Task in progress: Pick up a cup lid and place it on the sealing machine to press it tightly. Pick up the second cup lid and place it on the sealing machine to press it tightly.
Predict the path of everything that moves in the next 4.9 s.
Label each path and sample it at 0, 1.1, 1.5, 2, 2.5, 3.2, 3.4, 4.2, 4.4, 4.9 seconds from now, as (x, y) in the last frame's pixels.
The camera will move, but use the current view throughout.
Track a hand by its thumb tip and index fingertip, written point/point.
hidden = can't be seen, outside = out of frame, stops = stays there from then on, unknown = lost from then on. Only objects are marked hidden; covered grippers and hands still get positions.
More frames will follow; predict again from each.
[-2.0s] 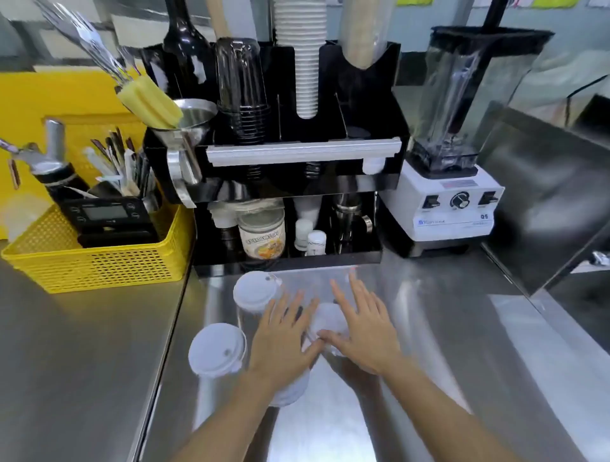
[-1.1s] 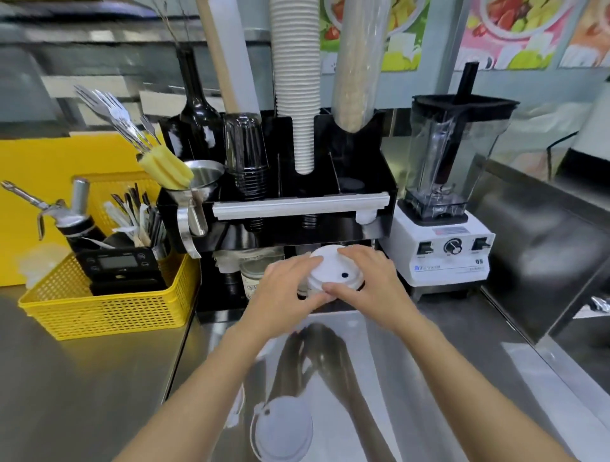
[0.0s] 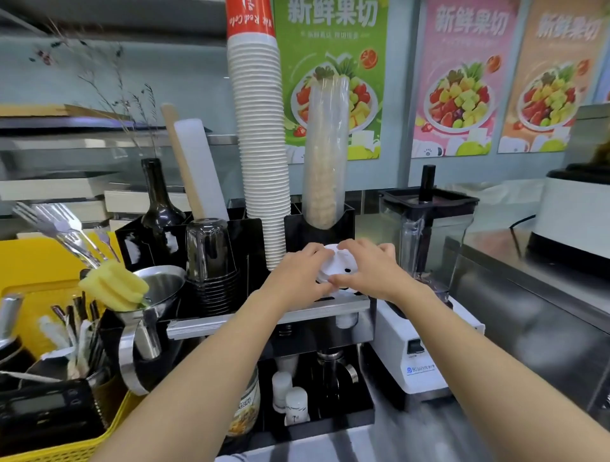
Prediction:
white plastic cup lid: (336, 264) (333, 293) (334, 309) hidden hidden hidden hidden hidden hidden hidden
white plastic cup lid: outside outside outside outside outside (342, 281) (336, 271) (336, 288) (339, 292) (339, 292)
left hand: (340, 282)/(334, 251) (326, 286)/(326, 279) (266, 394)/(254, 347) outside outside (331, 292)/(322, 258) (333, 277)/(328, 251) (329, 284)/(325, 295) (330, 290)/(326, 279) (234, 419)/(226, 377)
right hand: (328, 272)/(336, 246) (340, 281)/(337, 279) (299, 381)/(312, 322) outside outside (335, 300)/(346, 256) (327, 286)/(340, 259) (334, 286)/(346, 308) (335, 287)/(339, 264) (261, 416)/(270, 356)

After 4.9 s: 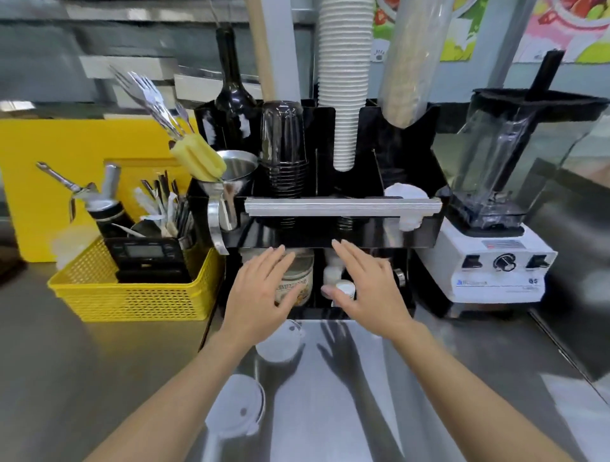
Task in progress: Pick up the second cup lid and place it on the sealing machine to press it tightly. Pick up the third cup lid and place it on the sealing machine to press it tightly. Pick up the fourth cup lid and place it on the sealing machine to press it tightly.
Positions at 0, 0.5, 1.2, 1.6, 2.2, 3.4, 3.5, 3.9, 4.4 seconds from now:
white plastic cup lid: (280, 341) (280, 338) (290, 323) (338, 271) (416, 168) (406, 194) stops
left hand: (300, 283)/(292, 253) (277, 347)/(266, 313) (288, 335)/(280, 301) (332, 286)/(321, 253) (412, 163)/(402, 148) (381, 213)/(376, 179) (354, 231)/(348, 194) (251, 349)/(234, 302) (234, 422)/(223, 373)
right hand: (324, 284)/(334, 241) (280, 351)/(288, 308) (281, 333)/(289, 300) (329, 295)/(339, 248) (409, 174)/(417, 144) (392, 200)/(397, 168) (364, 226)/(370, 185) (254, 373)/(259, 308) (230, 424)/(227, 372)

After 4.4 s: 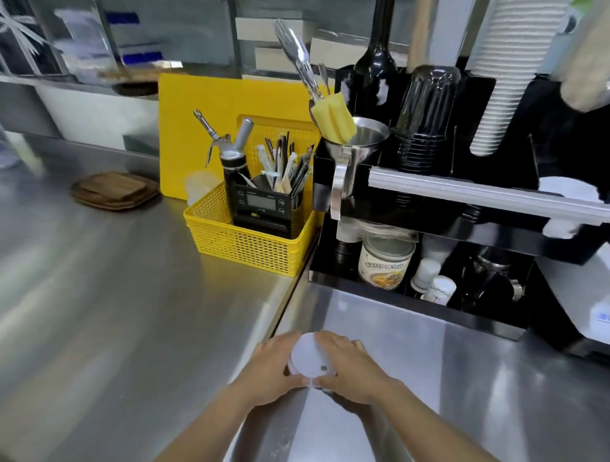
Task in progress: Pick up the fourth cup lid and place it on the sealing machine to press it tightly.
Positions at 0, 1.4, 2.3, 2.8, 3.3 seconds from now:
white plastic cup lid: (312, 356) (583, 169) (562, 190) stops
left hand: (316, 374)/(310, 327) (568, 169)/(571, 145) (569, 214)/(540, 196) (560, 215)/(545, 196) (560, 215)/(540, 196)
right hand: (312, 374)/(313, 328) (565, 174)/(586, 144) (575, 174)/(570, 207) (581, 178)/(604, 210) (584, 184)/(563, 191)

